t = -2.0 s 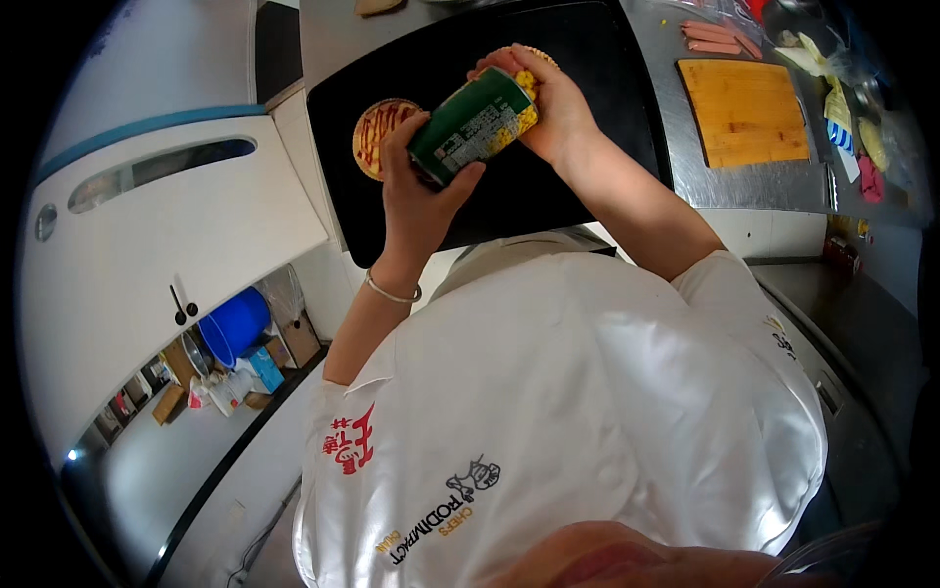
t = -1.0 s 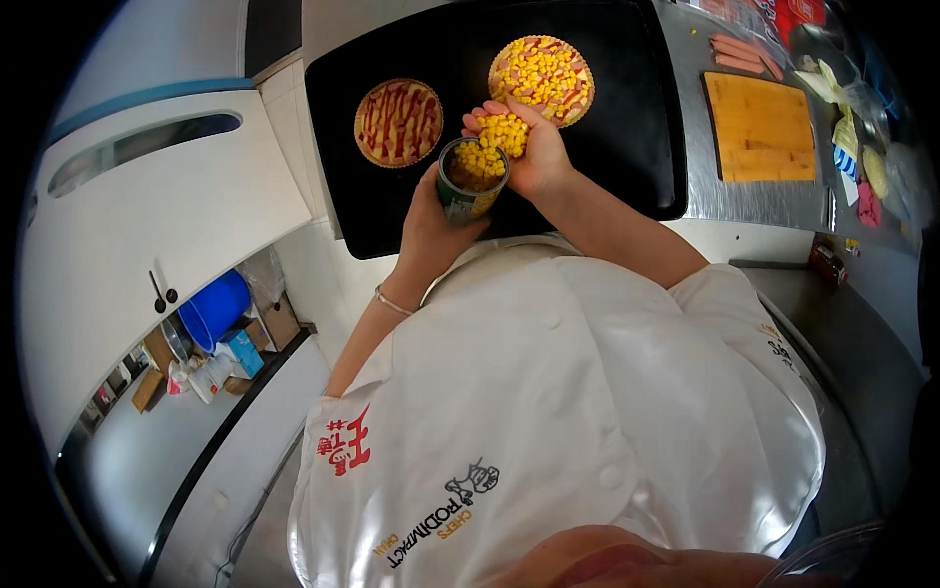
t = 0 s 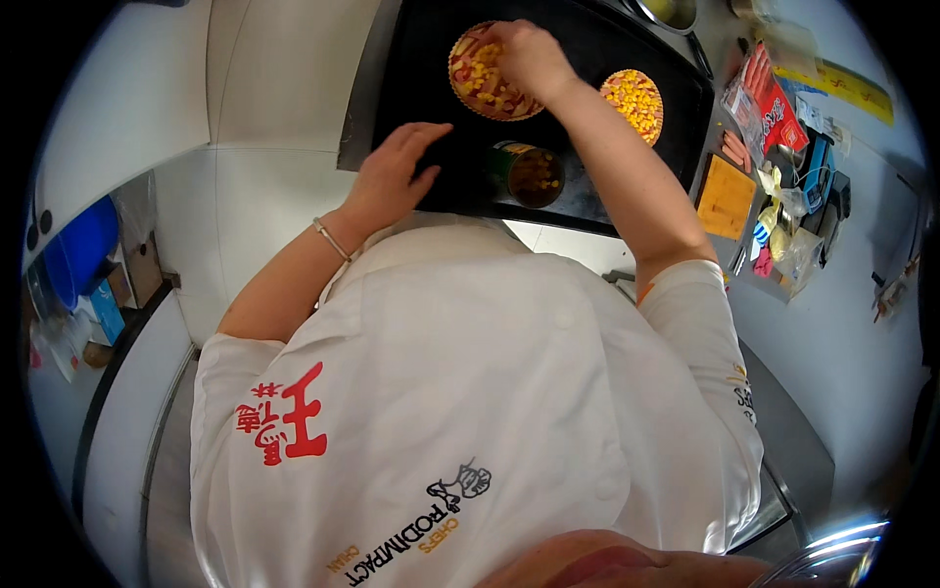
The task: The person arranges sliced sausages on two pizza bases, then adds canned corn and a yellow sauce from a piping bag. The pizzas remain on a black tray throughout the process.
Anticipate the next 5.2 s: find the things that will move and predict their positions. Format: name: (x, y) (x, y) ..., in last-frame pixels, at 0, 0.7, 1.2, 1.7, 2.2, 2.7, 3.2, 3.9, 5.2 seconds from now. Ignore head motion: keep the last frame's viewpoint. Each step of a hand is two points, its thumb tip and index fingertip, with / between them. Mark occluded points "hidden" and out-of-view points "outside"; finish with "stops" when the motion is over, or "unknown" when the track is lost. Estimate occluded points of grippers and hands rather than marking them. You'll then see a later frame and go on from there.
green can of corn: (527, 173) (527, 173) (527, 173) (527, 173) (527, 173) (527, 173) (527, 173) (653, 191) (508, 162)
left hand: (429, 170)/(446, 126) (381, 110)/(393, 79) (374, 111)/(387, 81) (439, 35)/(449, 20) (458, 25)/(457, 20) (437, 101)/(448, 91) (439, 124)/(454, 111) (631, 200)/(647, 133) (493, 188)/(503, 125)
right hand: (499, 49)/(484, 31) (524, 42)/(521, 31) (483, 69)/(470, 53) (551, 49)/(534, 36) (539, 57)/(525, 44) (536, 131)/(537, 120) (550, 123)/(555, 98) (673, 158)/(646, 132) (572, 129)/(563, 121)

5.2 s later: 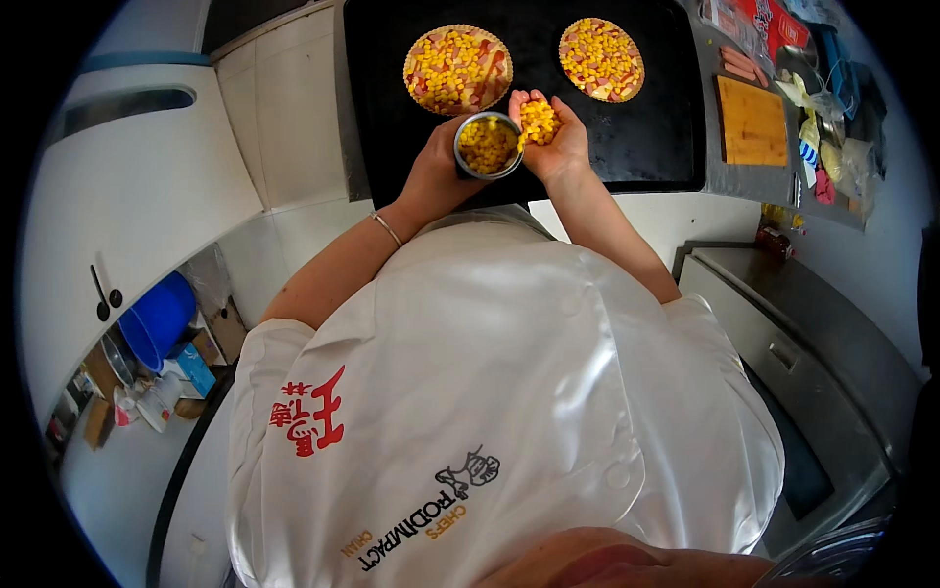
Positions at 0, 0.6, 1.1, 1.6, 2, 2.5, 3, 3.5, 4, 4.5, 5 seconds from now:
green can of corn: (486, 147) (459, 164) stops
handful of corn kernels: (538, 122) (508, 41) (516, 60) hidden hidden hidden hidden hidden hidden hidden hidden
left hand: (491, 178)/(474, 117) (424, 185)/(423, 129) (391, 171)/(387, 125) (381, 161)/(382, 119) (378, 153)/(381, 114) (376, 152)/(379, 115) (380, 137)/(386, 107) (381, 141)/(387, 111) (386, 137)/(393, 113) (414, 142)/(421, 122) (420, 151)/(432, 124)
right hand: (553, 99)/(538, 93) (497, 27)/(493, 29) (504, 61)/(504, 49) (490, 76)/(483, 63) (471, 31)/(464, 26) (434, 54)/(424, 52) (516, 58)/(510, 49) (474, 96)/(455, 85) (637, 69)/(636, 52) (616, 86)/(604, 69) (576, 147)/(571, 123)

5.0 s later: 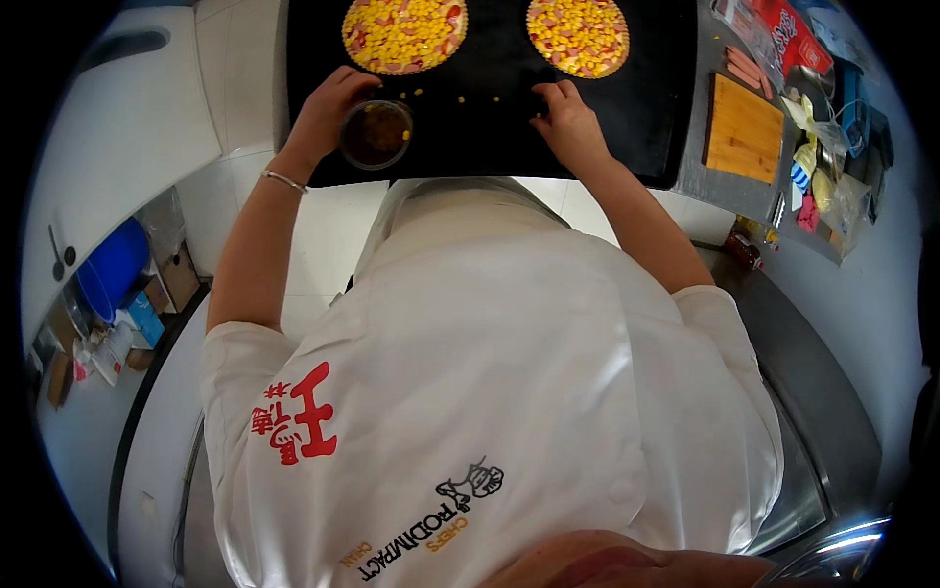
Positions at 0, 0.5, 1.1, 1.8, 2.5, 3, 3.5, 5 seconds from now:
green can of corn: (378, 132) (387, 138) (327, 130) (325, 122) (325, 122) (338, 116) (373, 115) (373, 115)
left hand: (360, 109)/(374, 81) (375, 182)/(380, 98) (346, 155)/(321, 129) (410, 160)/(399, 132) (376, 139)/(310, 124) (368, 123)/(295, 104) (329, 76)/(332, 45) (378, 67)/(398, 27)
right hand: (534, 120)/(532, 93) (427, 109)/(404, 93) (459, 116)/(438, 101) (459, 119)/(452, 114) (635, 46)/(629, 38) (588, 57)/(584, 43) (438, 77)/(429, 29) (431, 45)/(417, 11)

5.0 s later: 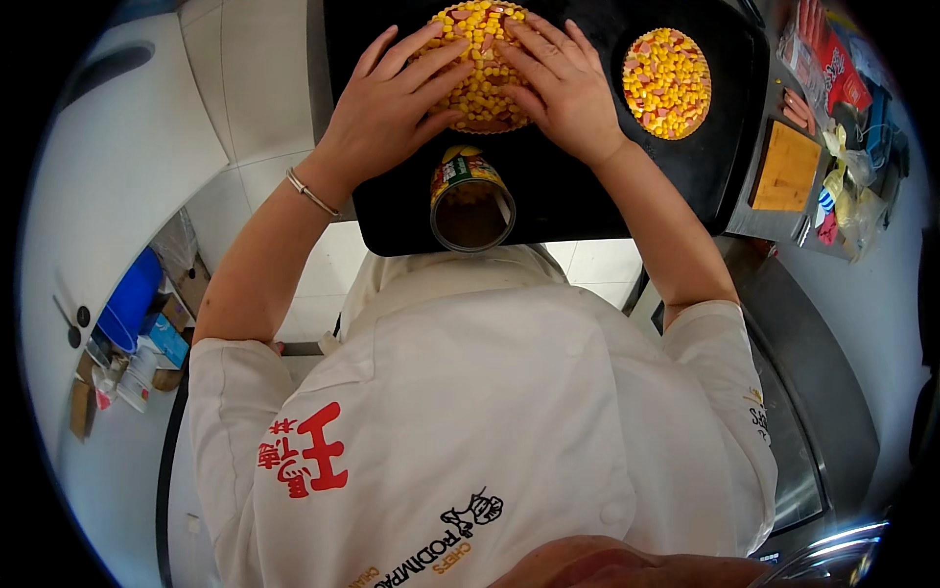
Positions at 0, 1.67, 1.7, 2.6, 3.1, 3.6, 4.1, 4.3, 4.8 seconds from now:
left hand: (446, 111)/(474, 67) (419, 141)/(448, 97) (420, 144)/(450, 100) (433, 137)/(466, 99) (416, 154)/(449, 116) (423, 149)/(457, 110) (421, 143)/(458, 111) (414, 142)/(446, 109) (417, 147)/(446, 110)
right hand: (509, 88)/(496, 47) (506, 146)/(497, 100) (499, 145)/(489, 99) (507, 143)/(486, 109) (536, 157)/(518, 123) (540, 144)/(533, 103) (510, 146)/(500, 97) (491, 133)/(482, 81) (494, 121)/(488, 74)

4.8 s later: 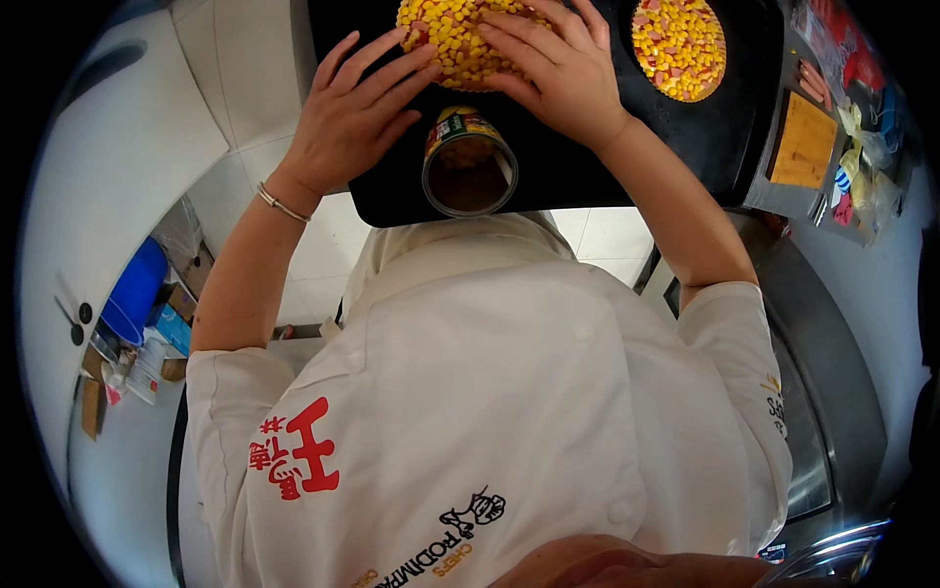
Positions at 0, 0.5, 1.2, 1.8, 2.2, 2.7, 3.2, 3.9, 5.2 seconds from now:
left hand: (411, 111)/(440, 70) (404, 57)/(414, 10) (416, 110)/(440, 65) (410, 103)/(436, 54) (403, 95)/(431, 49) (433, 93)/(459, 37) (458, 67)/(479, 9) (447, 97)/(473, 44) (513, 78)/(539, 46)
right hand: (492, 80)/(484, 31) (490, 67)/(480, 19) (498, 107)/(478, 71) (487, 85)/(467, 45) (482, 73)/(450, 39) (541, 70)/(541, 20) (514, 39)/outside (549, 62)/(551, 40) (623, 266)/(623, 256)

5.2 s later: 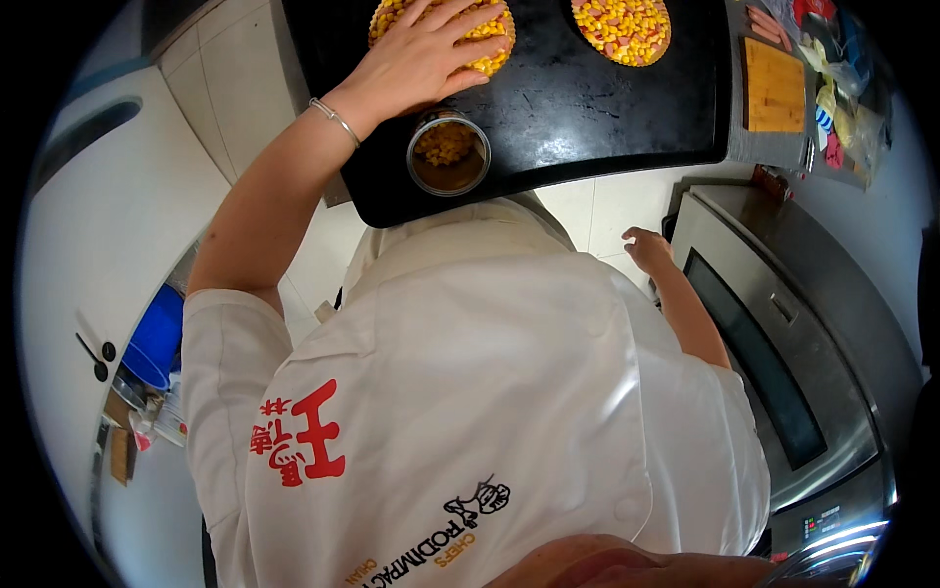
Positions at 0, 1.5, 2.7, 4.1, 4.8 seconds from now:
green can of corn: (448, 151) (448, 151) (448, 151) (564, 135) (711, 142)
left hand: (478, 76)/(495, 43) (364, 100)/(379, 72) (364, 72)/(370, 40) (545, 166)/(515, 98) (640, 156)/(652, 78)
right hand: (627, 248)/(625, 238) (484, 85)/(490, 76) (445, 36)/(449, 29) (627, 67)/(584, 69) (719, 63)/(693, 71)

